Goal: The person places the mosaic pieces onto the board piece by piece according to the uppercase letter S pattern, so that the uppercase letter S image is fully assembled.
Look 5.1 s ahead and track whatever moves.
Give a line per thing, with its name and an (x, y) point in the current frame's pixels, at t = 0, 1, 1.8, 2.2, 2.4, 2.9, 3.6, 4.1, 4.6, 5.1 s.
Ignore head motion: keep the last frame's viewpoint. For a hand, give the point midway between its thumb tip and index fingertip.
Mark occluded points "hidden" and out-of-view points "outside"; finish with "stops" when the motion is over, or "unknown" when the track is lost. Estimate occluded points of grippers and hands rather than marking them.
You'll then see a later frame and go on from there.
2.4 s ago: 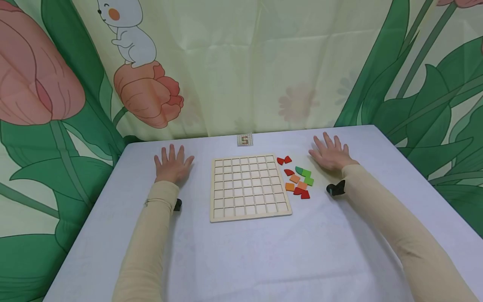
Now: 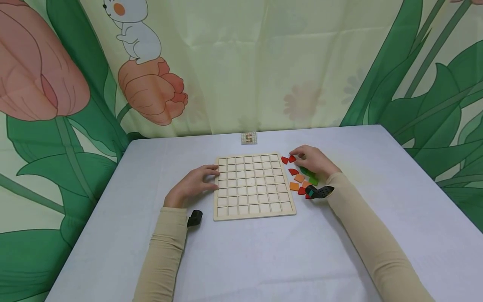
red quarter-circle tile: (292, 159) (294, 158) (281, 156) (266, 164) (263, 163) (258, 164) stops
right hand: (295, 158) (295, 160) (281, 159) (267, 167) (264, 165) (259, 165) (259, 166) (258, 166) (258, 166) (272, 158)

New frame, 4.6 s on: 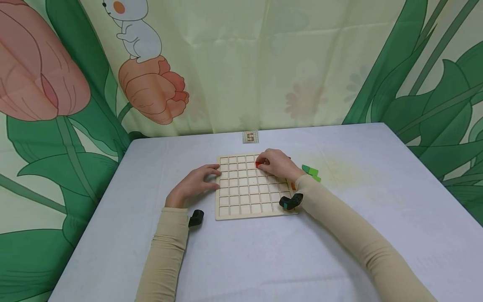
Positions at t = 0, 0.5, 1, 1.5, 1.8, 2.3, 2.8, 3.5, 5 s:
orange square tile: (309, 185) (309, 185) (309, 185) (309, 185) (309, 186) (310, 182) (311, 180) (309, 176) (265, 160)
right hand: (260, 165) (274, 157) (307, 168) (318, 187) (313, 186) (314, 184) (314, 182) (311, 178) (265, 161)

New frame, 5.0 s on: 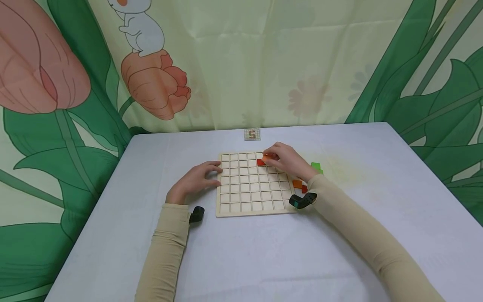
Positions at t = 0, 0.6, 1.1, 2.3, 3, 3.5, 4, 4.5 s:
orange square tile: (266, 158) (256, 157) (252, 162) stops
right hand: (266, 158) (255, 159) (253, 162) (253, 163) (254, 161) (276, 154) (298, 158) (297, 157)

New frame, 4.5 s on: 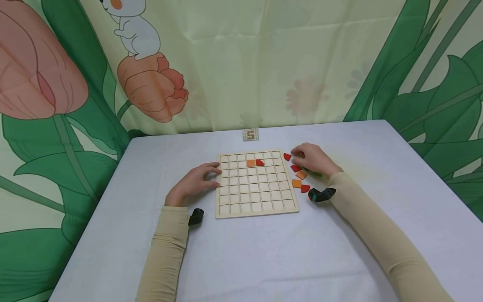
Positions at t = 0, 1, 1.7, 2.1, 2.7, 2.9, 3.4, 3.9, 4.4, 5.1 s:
red quarter-circle tile: (287, 157) (289, 157) (288, 156) (277, 152) (247, 157) (243, 158) (241, 161) stops
right hand: (295, 157) (290, 159) (290, 159) (278, 153) (249, 160) (244, 161) stops

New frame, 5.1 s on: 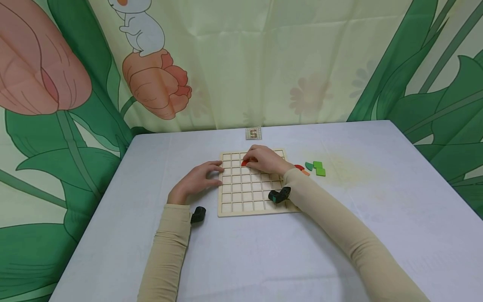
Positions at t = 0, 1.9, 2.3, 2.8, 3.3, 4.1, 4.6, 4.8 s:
light green square tile: (321, 172) (321, 172) (321, 172) (320, 175) (321, 176) (314, 168) (295, 168) (284, 167)
right hand: (247, 164) (327, 168) (325, 173) (325, 176) (324, 177) (315, 170) (296, 170) (285, 169)

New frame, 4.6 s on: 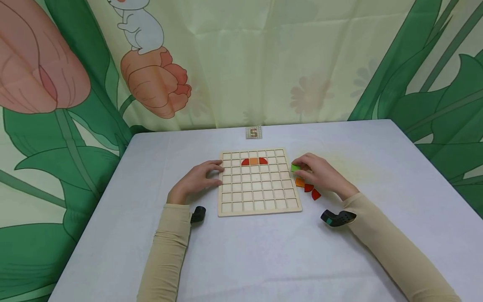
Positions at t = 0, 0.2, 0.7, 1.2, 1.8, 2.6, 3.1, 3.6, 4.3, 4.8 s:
light green square tile: (295, 168) (284, 167) (264, 165) (250, 168) (246, 169) stops
right hand: (296, 170) (285, 168) (263, 166) (250, 170) (247, 170) (246, 170) (246, 166) (247, 167) (281, 162) (328, 163)

